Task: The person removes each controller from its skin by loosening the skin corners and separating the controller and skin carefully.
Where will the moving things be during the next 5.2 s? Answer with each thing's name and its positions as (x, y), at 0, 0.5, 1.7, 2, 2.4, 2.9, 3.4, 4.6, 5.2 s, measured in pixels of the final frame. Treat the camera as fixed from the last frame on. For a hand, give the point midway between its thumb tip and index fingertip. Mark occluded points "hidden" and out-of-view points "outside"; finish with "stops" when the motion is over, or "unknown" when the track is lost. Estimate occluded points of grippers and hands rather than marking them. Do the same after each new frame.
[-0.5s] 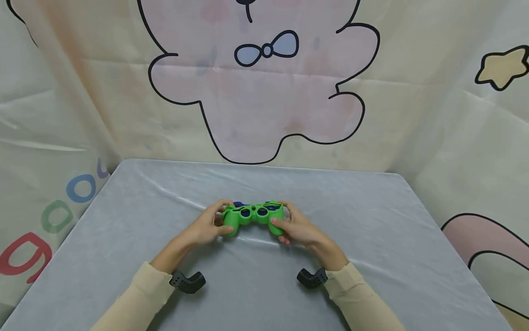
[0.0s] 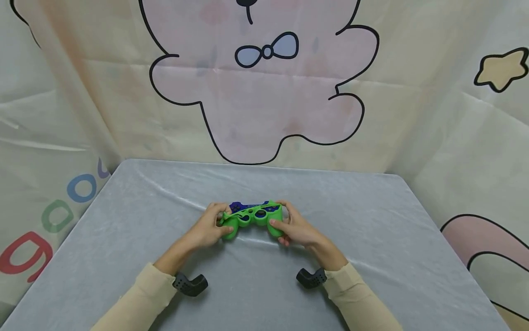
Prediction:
green silicone controller skin: (253, 217) (259, 208) (258, 207) (257, 207) (257, 208) (256, 206) (256, 206) (254, 216) (254, 216)
blue game controller: (252, 211) (259, 204) (260, 202) (259, 203) (259, 203) (257, 202) (258, 202) (254, 212) (254, 213)
left hand: (234, 226) (234, 208) (238, 211) (238, 212) (238, 211) (234, 208) (239, 211) stops

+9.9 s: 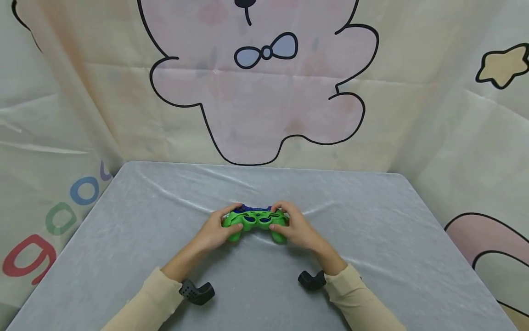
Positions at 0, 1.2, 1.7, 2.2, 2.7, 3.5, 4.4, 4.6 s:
green silicone controller skin: (256, 222) (254, 223) (256, 218) (257, 212) (256, 212) stops
right hand: (273, 221) (271, 219) (276, 213) (279, 210) (281, 213) stops

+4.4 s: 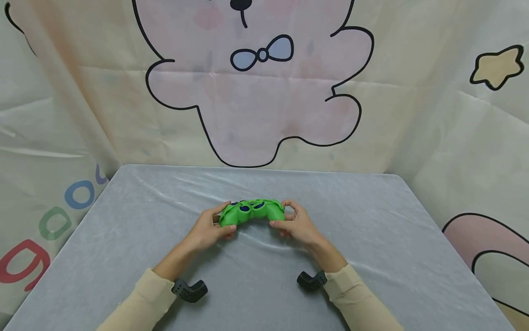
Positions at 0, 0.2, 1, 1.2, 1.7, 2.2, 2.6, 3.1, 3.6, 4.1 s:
right hand: (279, 217) (278, 219) (279, 214) (279, 217) (278, 219) (279, 220) (280, 213) (277, 207) stops

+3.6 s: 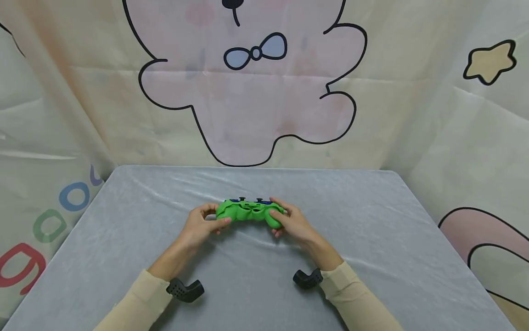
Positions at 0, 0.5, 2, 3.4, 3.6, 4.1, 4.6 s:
right hand: (273, 205) (273, 204) (273, 205) (275, 205) (276, 206) (281, 213) (281, 218)

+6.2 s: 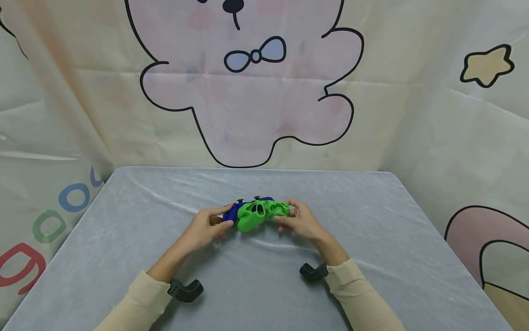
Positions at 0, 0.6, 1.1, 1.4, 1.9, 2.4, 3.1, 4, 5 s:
green silicone controller skin: (262, 213) (262, 214) (261, 216) (263, 217) (281, 211) (285, 207) (285, 206) (269, 217) (254, 208)
blue game controller: (246, 205) (247, 205) (245, 205) (245, 206) (247, 208) (250, 215) (251, 222) stops
left hand: (235, 215) (235, 214) (232, 213) (232, 213) (231, 213) (229, 225) (228, 234) (255, 217) (240, 204)
right hand: (280, 217) (280, 213) (281, 216) (280, 216) (291, 205) (295, 201) (295, 200) (277, 211) (277, 199)

